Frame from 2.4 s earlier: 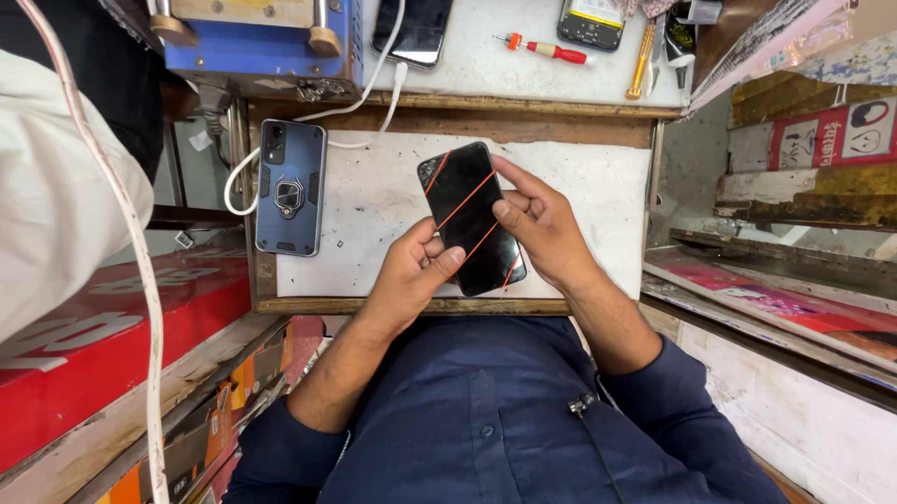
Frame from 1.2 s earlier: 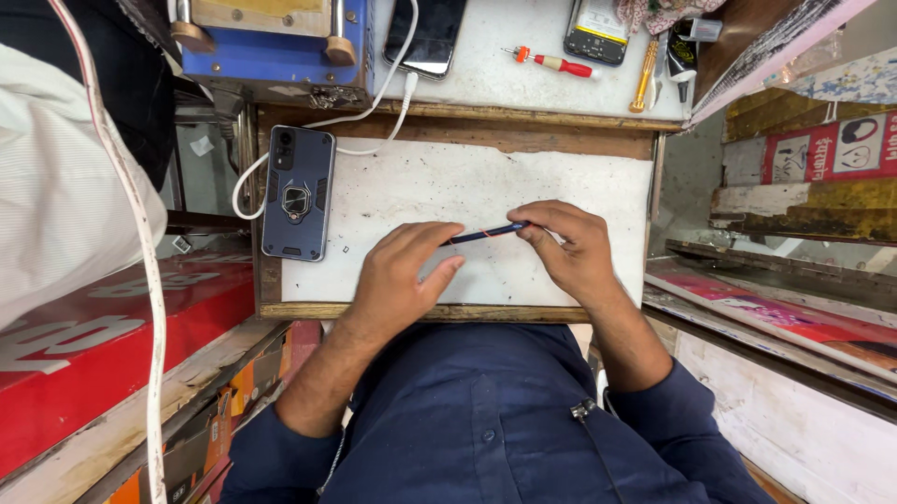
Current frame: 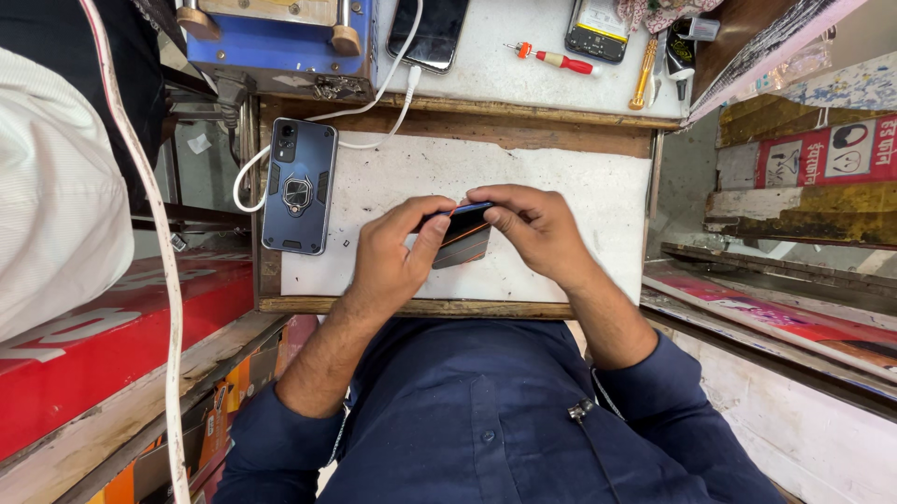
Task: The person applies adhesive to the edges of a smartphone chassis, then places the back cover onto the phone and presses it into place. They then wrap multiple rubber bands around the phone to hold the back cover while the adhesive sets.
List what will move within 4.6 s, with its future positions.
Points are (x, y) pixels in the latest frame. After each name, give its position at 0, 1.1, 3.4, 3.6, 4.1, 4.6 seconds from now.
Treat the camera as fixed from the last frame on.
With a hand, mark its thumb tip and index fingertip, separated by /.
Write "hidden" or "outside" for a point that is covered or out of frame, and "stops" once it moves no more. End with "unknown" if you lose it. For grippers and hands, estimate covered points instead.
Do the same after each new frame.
black-screened smartphone with dark blue back: (460, 234) (460, 235) (458, 211) stops
orange rubber band: hidden hidden hidden (552, 171) (538, 201) (531, 205)
left hand: (446, 219)/(448, 200) (444, 220)/(446, 204) (396, 222)/(382, 191) (336, 198)/(300, 163) (337, 195)/(282, 156) (336, 195)/(283, 152)
right hand: (490, 214)/(478, 193) (475, 233)/(476, 194) unknown

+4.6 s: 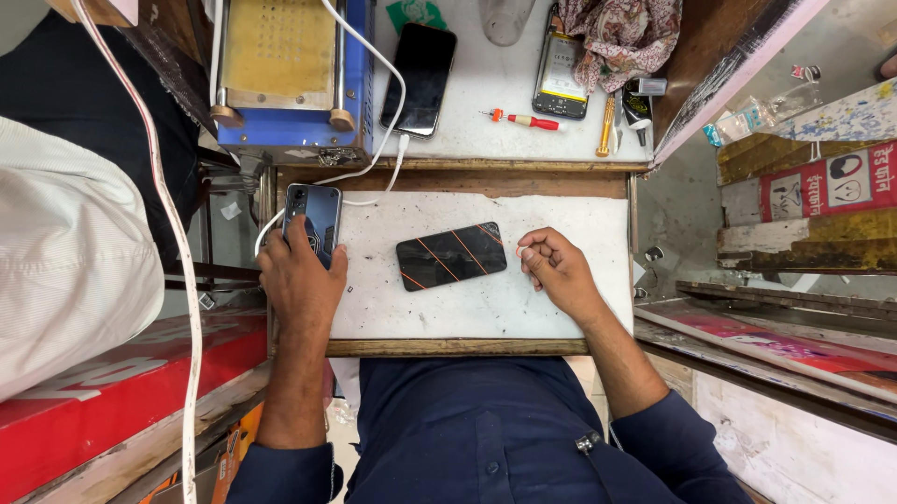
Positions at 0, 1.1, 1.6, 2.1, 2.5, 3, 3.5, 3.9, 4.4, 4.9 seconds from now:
black-screened smartphone with dark blue back: (451, 256) (451, 256) (451, 256) (451, 256) (451, 256) (451, 256) (437, 263) (440, 264) (445, 276) (443, 289)
orange rubber band: (521, 249) (524, 252) (517, 262) (469, 322) (486, 294) (501, 283) (441, 230) (433, 223) (469, 219) (464, 262)
left hand: (344, 249)/(298, 214) (318, 240)/(281, 215) (353, 262)/(318, 234) (455, 324)/(460, 324) (362, 313)/(359, 323) (411, 284)/(407, 265) (395, 278)/(394, 259) (410, 286)/(401, 259) (430, 272)/(429, 252) (428, 278)/(435, 274)
right hand: (520, 248)/(515, 244) (523, 249)/(518, 245) (519, 262)/(513, 256) (484, 312)/(483, 315) (629, 268)/(627, 295) (513, 294)/(490, 294) (446, 297)/(428, 231) (446, 289)/(424, 220) (444, 274)/(450, 219) (460, 281)/(459, 258)

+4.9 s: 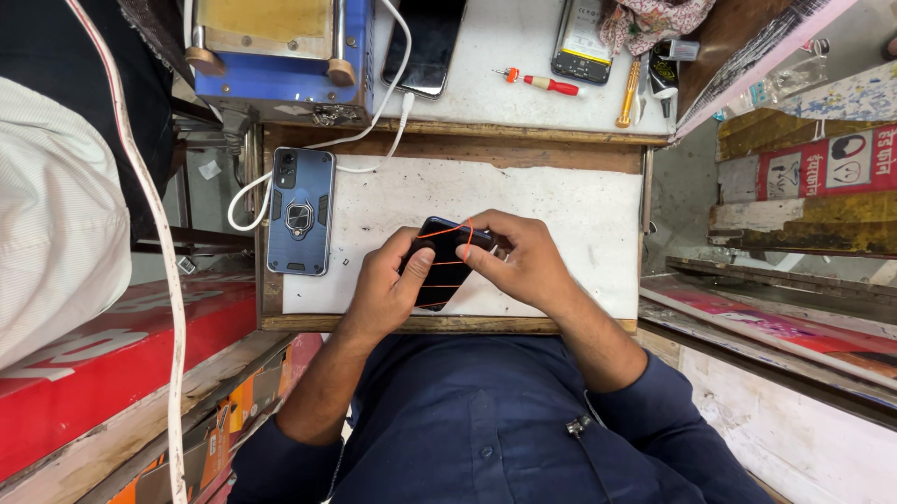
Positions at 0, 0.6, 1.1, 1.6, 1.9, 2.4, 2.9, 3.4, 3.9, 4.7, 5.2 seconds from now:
black-screened smartphone with dark blue back: (446, 262) (439, 276) (441, 279) (451, 278) (451, 272) (453, 264) (459, 258) (457, 256) (458, 258) (463, 253) (470, 246)
orange rubber band: (468, 234) (463, 256) (443, 249) (419, 247) (401, 242) (487, 239) (473, 233) (469, 228) (473, 227) (436, 248) (467, 243)
left hand: (430, 250)/(436, 246) (449, 259)/(467, 233) (418, 228)/(417, 245) (361, 233)/(338, 247) (319, 235)/(298, 255) (382, 266)/(372, 271) (445, 255)/(436, 254) (446, 244)/(445, 229) (449, 247)/(448, 234) (373, 292)/(353, 296) (464, 285)/(462, 283)
right hand: (463, 254)/(462, 230) (460, 274)/(456, 256) (464, 274)/(459, 261) (480, 266)/(474, 254) (483, 259)/(479, 245) (486, 253)/(478, 225) (487, 243)/(492, 219) (487, 238)/(496, 218) (495, 227)/(480, 210) (500, 235)/(502, 212) (501, 230)/(492, 211)

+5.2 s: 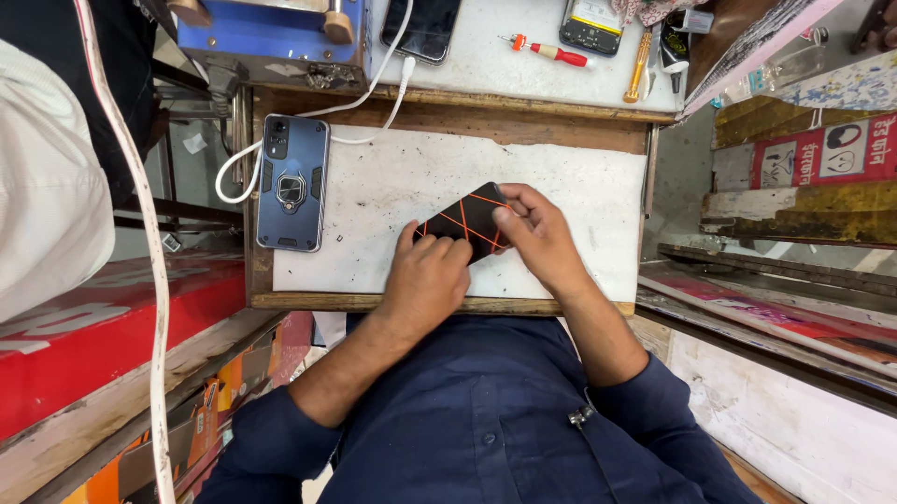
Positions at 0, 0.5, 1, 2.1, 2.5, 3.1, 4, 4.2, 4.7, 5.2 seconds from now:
black-screened smartphone with dark blue back: (467, 224) (465, 193) (470, 195) (465, 179) (457, 193) (452, 192) (435, 193) (437, 192) (443, 198) (441, 201)
orange rubber band: (464, 221) (459, 195) (461, 192) (463, 179) (457, 190) (452, 189) (435, 191) (437, 189) (443, 196) (441, 197)
left hand: (460, 264)/(457, 262) (418, 235)/(387, 240) (475, 265)/(455, 246) (422, 242)/(426, 223) (415, 233)/(416, 203) (400, 224)/(394, 216) (416, 224)/(422, 202) (418, 224)/(423, 200) (430, 238)/(432, 210) (423, 227)/(434, 226)
right hand: (499, 208)/(489, 189) (470, 192)/(473, 156) (475, 194)/(492, 181) (468, 202)/(474, 172) (467, 212)/(469, 183) (464, 212)/(463, 183) (474, 228)/(463, 184) (477, 228)/(467, 191) stops

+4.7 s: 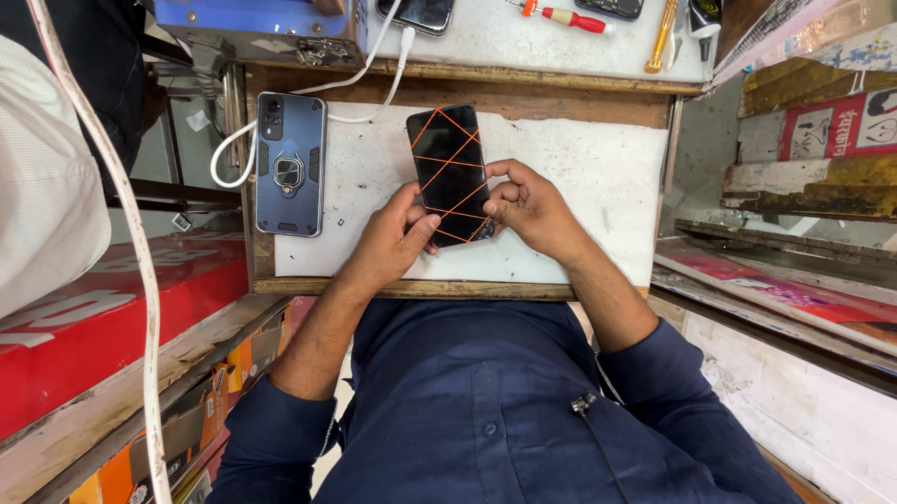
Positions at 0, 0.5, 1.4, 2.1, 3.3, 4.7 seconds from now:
black-screened smartphone with dark blue back: (450, 175) (449, 178) (450, 189) (450, 185) (433, 178) (432, 171)
orange rubber band: (450, 172) (449, 174) (450, 185) (449, 183) (431, 174) (431, 171)
left hand: (437, 217)/(439, 187) (430, 206)/(441, 205) (427, 194)/(434, 214) (424, 188)/(435, 208) (426, 188)/(428, 173) (431, 207)/(427, 175)
right hand: (484, 203)/(479, 176) (486, 201)/(476, 174) (485, 215)/(482, 184) (490, 216)/(484, 194) (472, 218)/(456, 193) (471, 198)/(471, 192)

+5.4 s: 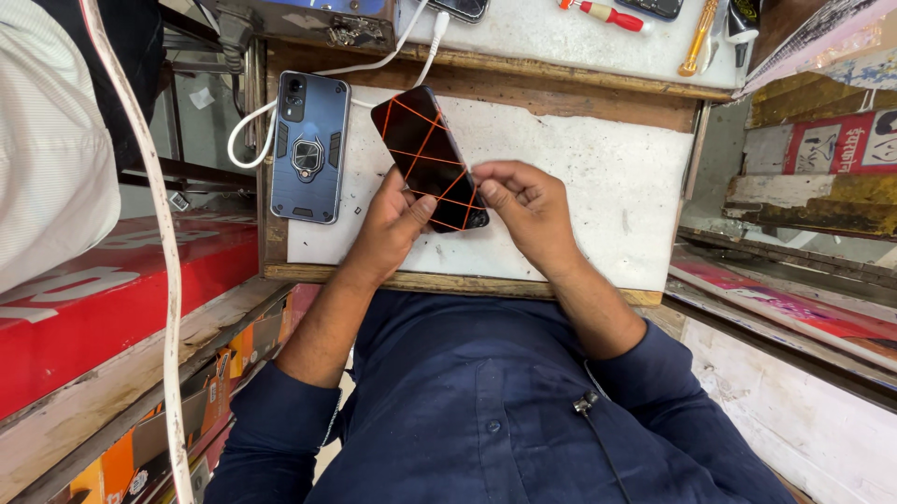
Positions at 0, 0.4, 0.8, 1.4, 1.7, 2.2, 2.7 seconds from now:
black-screened smartphone with dark blue back: (429, 160) (440, 178) (423, 170) (468, 180) (487, 196) (508, 197) (502, 196)
orange rubber band: (428, 160) (440, 178) (423, 170) (467, 177) (487, 193) (516, 192) (505, 195)
left hand: (435, 198)/(435, 159) (416, 195)/(449, 163) (407, 199)/(446, 162) (451, 208)/(454, 172) (459, 208)/(452, 166) (502, 201)/(495, 191) (493, 223)/(487, 190)
right hand: (483, 189)/(478, 168) (451, 212)/(451, 180) (429, 211)/(430, 183) (510, 175)/(518, 132) (517, 181)/(518, 153) (542, 168)/(524, 148) (536, 155)/(526, 152)

